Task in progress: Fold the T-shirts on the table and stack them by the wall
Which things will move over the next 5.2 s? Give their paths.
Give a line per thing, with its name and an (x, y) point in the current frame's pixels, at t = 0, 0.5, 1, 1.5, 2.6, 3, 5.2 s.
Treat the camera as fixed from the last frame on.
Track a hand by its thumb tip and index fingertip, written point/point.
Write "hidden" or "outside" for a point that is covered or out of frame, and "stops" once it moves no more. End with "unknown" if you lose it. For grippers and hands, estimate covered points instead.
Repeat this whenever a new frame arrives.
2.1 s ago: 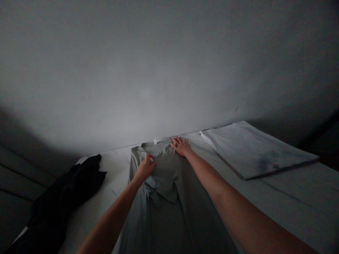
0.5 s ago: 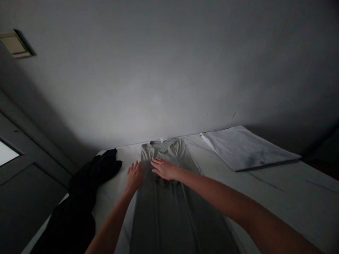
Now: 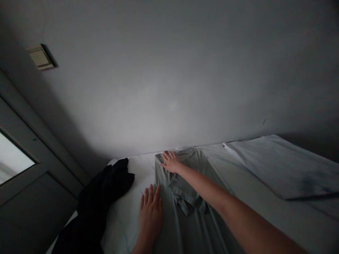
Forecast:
grey-green T-shirt: (193, 212) (192, 208) (190, 203) (189, 201) (194, 200) (194, 208) outside
left hand: (157, 200)/(159, 187) (157, 196)/(158, 186) (160, 161)/(160, 156) (161, 161)/(159, 155) (188, 156)/(187, 155) (175, 159)/(174, 154) unknown
right hand: (161, 166)/(158, 159) (166, 155)/(166, 153) (169, 160)/(171, 161) unknown

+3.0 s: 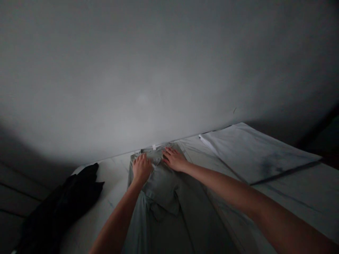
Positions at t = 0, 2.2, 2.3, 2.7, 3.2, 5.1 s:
grey-green T-shirt: (168, 210) outside outside outside (169, 247) (160, 169)

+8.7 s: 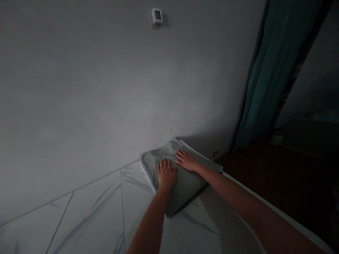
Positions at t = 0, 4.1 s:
grey-green T-shirt: (181, 176) (167, 204)

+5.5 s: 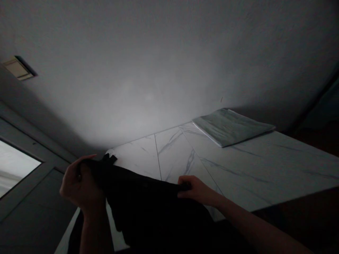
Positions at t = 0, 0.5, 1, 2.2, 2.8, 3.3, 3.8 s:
black T-shirt with small logo: (154, 215) (160, 216) (162, 213) (116, 53) (120, 93) (123, 125) (164, 136)
right hand: (176, 199)/(182, 192) (188, 194)/(191, 185) (195, 177)/(197, 180) unknown

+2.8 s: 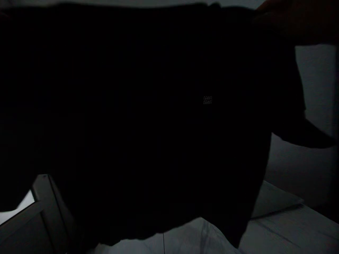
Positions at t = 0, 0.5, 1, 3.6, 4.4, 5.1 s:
black T-shirt with small logo: (148, 148) (146, 175) (179, 198) outside outside outside

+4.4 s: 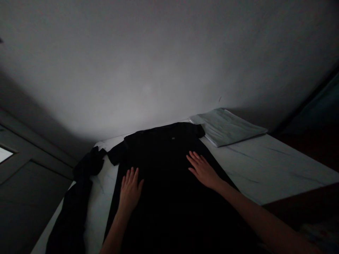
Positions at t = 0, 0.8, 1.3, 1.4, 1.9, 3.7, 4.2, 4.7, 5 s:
black T-shirt with small logo: (167, 192) (167, 192) (167, 192) (165, 182) (165, 183) (159, 149) (160, 151) stops
left hand: (141, 182)/(137, 171) (127, 180)/(130, 169) (173, 186)/(177, 173) (176, 187)/(181, 173) (175, 187)/(179, 172) (185, 128)/(185, 125) stops
right hand: (189, 169)/(186, 157) (210, 194)/(203, 171) (242, 214)/(243, 213) (239, 211)/(238, 213) (245, 213)/(248, 218) (196, 128)/(198, 127) (205, 121)/(206, 121) (200, 129)/(202, 131) (203, 137)/(202, 134)

